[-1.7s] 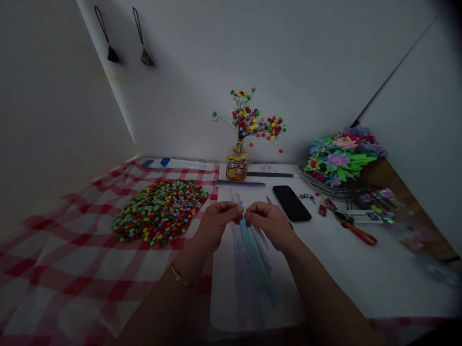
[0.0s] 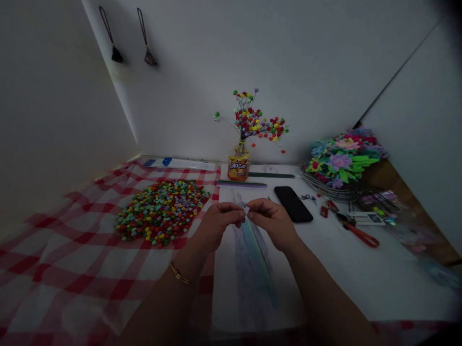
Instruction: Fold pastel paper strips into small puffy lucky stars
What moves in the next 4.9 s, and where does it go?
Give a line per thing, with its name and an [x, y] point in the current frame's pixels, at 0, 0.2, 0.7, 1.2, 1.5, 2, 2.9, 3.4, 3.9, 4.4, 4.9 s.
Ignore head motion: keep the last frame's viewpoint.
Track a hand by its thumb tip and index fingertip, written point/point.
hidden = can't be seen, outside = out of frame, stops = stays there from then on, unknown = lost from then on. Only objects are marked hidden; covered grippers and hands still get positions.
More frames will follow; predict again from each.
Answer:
right hand: [249, 215]/[249, 208] [248, 216]/[246, 211] [250, 218]/[240, 215] [249, 212]/[248, 213] [248, 212]/[250, 214] [249, 214]/[247, 204] [250, 216]/[250, 218] [252, 206]/[253, 211] [252, 210]/[256, 214] stops

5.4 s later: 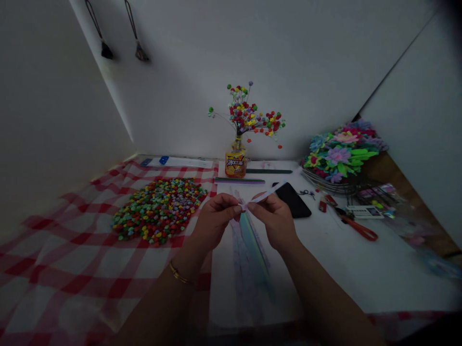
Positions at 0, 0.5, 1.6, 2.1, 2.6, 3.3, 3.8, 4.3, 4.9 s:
right hand: [249, 206]/[252, 205] [252, 204]/[255, 203] [247, 209]/[249, 208] [248, 206]/[250, 205] [250, 205]/[250, 207] [246, 207]/[249, 208] [247, 206]/[246, 206] [247, 210]/[239, 209] [245, 207]/[241, 209]

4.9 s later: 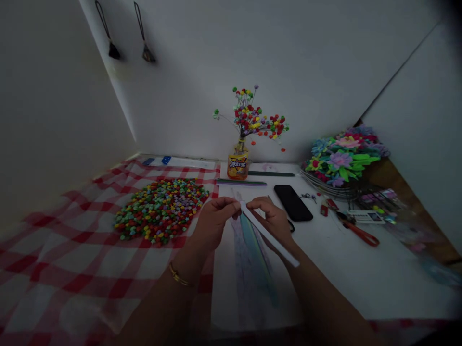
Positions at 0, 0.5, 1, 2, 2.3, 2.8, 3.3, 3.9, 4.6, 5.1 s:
left hand: [240, 205]/[238, 210] [242, 205]/[241, 209] [245, 208]/[244, 205] [246, 213]/[248, 210] [246, 211]/[247, 210] [250, 215]/[248, 209] [248, 215]/[246, 212] [249, 214]/[247, 209] [248, 211]/[247, 207] [247, 210]/[247, 207]
right hand: [249, 210]/[245, 211] [247, 212]/[246, 212] [249, 210]/[250, 212] [254, 207]/[253, 211] [254, 208]/[253, 210] [254, 207]/[253, 209] [254, 209]/[253, 211] [252, 209]/[252, 211] [257, 205]/[256, 207] [251, 209]/[251, 208]

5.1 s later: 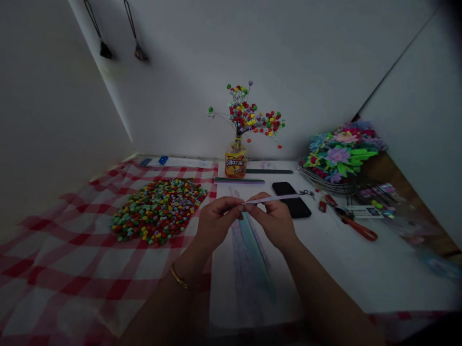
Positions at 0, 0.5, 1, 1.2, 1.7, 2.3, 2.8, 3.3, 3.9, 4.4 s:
left hand: [243, 208]/[243, 205] [243, 208]/[242, 204] [237, 206]/[235, 212] [235, 203]/[235, 207] [239, 205]/[238, 210] [239, 204]/[237, 203] [248, 210]/[247, 209] stops
right hand: [247, 207]/[247, 206] [252, 204]/[249, 206] [247, 210]/[242, 206] [246, 206]/[243, 205] [245, 209]/[245, 210] [248, 205]/[245, 201] [252, 203]/[257, 210] [252, 205]/[255, 209] [254, 206]/[254, 207] [249, 208]/[249, 207]

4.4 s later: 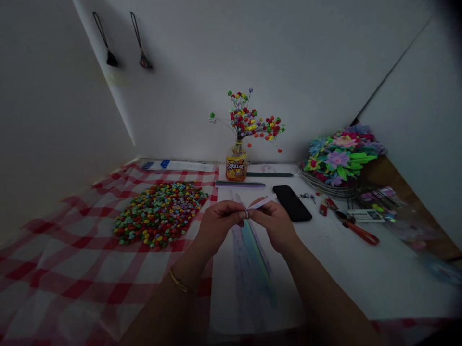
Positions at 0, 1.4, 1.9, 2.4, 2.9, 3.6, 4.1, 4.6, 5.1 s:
left hand: [247, 214]/[245, 212] [247, 214]/[243, 212] [244, 210]/[241, 209] [237, 207]/[236, 209] [241, 208]/[240, 212] [242, 210]/[241, 210] [245, 215]/[246, 212] stops

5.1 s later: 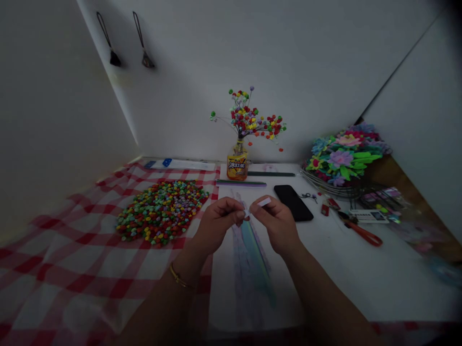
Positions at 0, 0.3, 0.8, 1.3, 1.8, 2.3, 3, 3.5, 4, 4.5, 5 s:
right hand: [252, 207]/[253, 210] [252, 207]/[253, 212] [249, 209]/[250, 213] [248, 207]/[251, 209] [251, 206]/[253, 212] [249, 207]/[249, 210] [248, 208]/[249, 213] [250, 217]/[242, 216] [246, 212]/[246, 211] stops

